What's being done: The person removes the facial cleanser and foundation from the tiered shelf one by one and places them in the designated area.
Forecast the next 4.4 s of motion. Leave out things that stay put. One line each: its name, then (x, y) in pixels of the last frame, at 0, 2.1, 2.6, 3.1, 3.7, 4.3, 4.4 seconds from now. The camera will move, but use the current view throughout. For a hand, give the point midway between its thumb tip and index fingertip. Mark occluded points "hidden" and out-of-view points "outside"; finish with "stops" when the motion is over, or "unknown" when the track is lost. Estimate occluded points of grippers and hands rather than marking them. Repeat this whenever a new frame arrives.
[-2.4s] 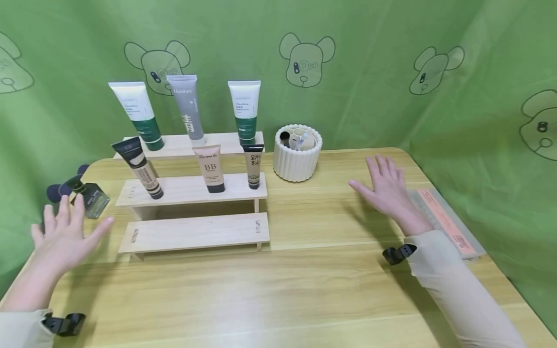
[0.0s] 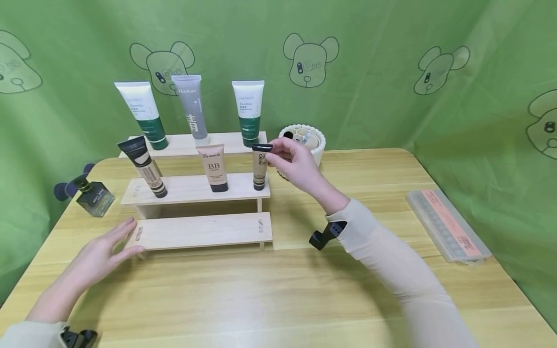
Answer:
small beige foundation tube with black cap: (260, 167) (303, 204) (303, 203) (304, 203) (305, 203) (305, 198) (305, 198)
right hand: (281, 153) (319, 192) (319, 190) (319, 191) (321, 192) (322, 178) (319, 174)

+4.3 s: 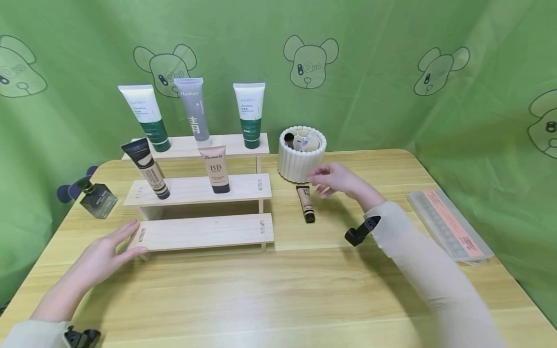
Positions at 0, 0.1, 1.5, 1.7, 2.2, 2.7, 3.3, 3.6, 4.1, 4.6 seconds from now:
pink BB cream tube: (217, 169) (217, 169) (217, 169) (217, 169) (220, 171) (248, 168) (305, 170) (326, 178) (334, 196) (333, 203)
right hand: (323, 179) (319, 175) (236, 165) (236, 165) (240, 166) (268, 162) (323, 166) (343, 173) (350, 188) (348, 194)

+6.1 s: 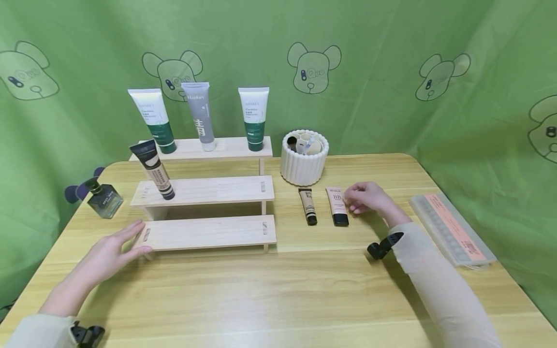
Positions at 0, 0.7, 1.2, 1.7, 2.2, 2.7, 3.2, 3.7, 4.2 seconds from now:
black and beige striped foundation tube: (155, 170) (155, 170) (155, 170) (155, 170) (155, 170) (155, 171) (162, 172) (194, 170) (247, 171)
right hand: (358, 193) (313, 169) (247, 181) (202, 185) (180, 174) (175, 172) (181, 174) (211, 172) (263, 174)

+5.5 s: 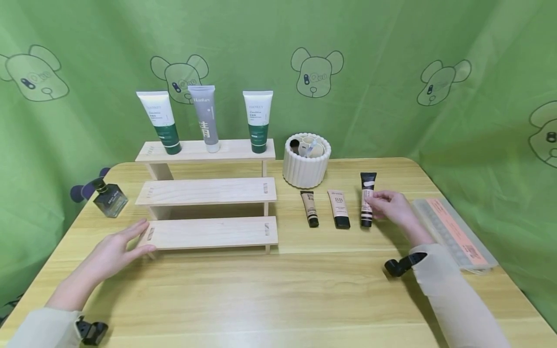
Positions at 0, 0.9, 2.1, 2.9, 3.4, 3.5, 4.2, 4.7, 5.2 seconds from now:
white and green facial cleanser tube: (258, 122) (258, 122) (258, 122) (258, 122) (258, 122) (258, 122) (258, 121) (259, 122) (276, 132)
right hand: (380, 197) (381, 202) (385, 195) (337, 139) (295, 117) (290, 115) (279, 110) (280, 111) (297, 121)

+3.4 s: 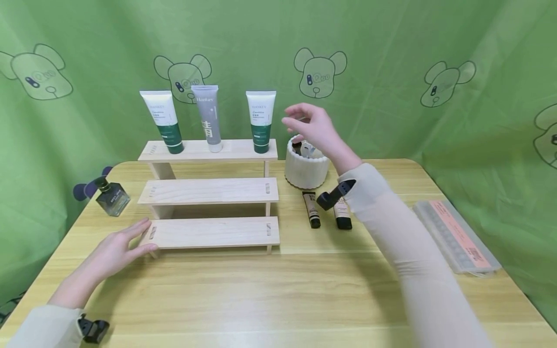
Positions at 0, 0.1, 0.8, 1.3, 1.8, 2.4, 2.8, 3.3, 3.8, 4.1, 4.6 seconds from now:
white and green facial cleanser tube: (261, 122) (261, 122) (261, 121) (262, 122) (278, 132) (305, 183) (310, 220) (315, 251) (319, 261) stops
right hand: (298, 118) (293, 115) (282, 110) (283, 111) (300, 122) (326, 173) (331, 205) (334, 234) (337, 243) stops

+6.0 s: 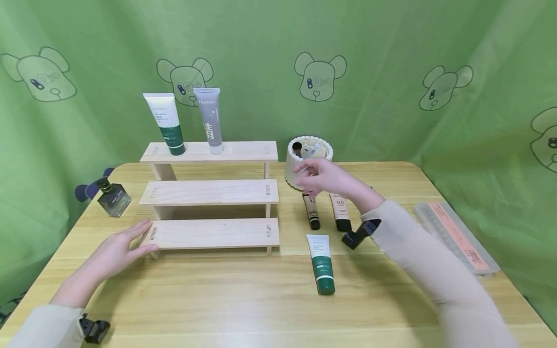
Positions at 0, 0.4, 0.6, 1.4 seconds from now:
right hand: (308, 177) (282, 153) (269, 143) (230, 102)

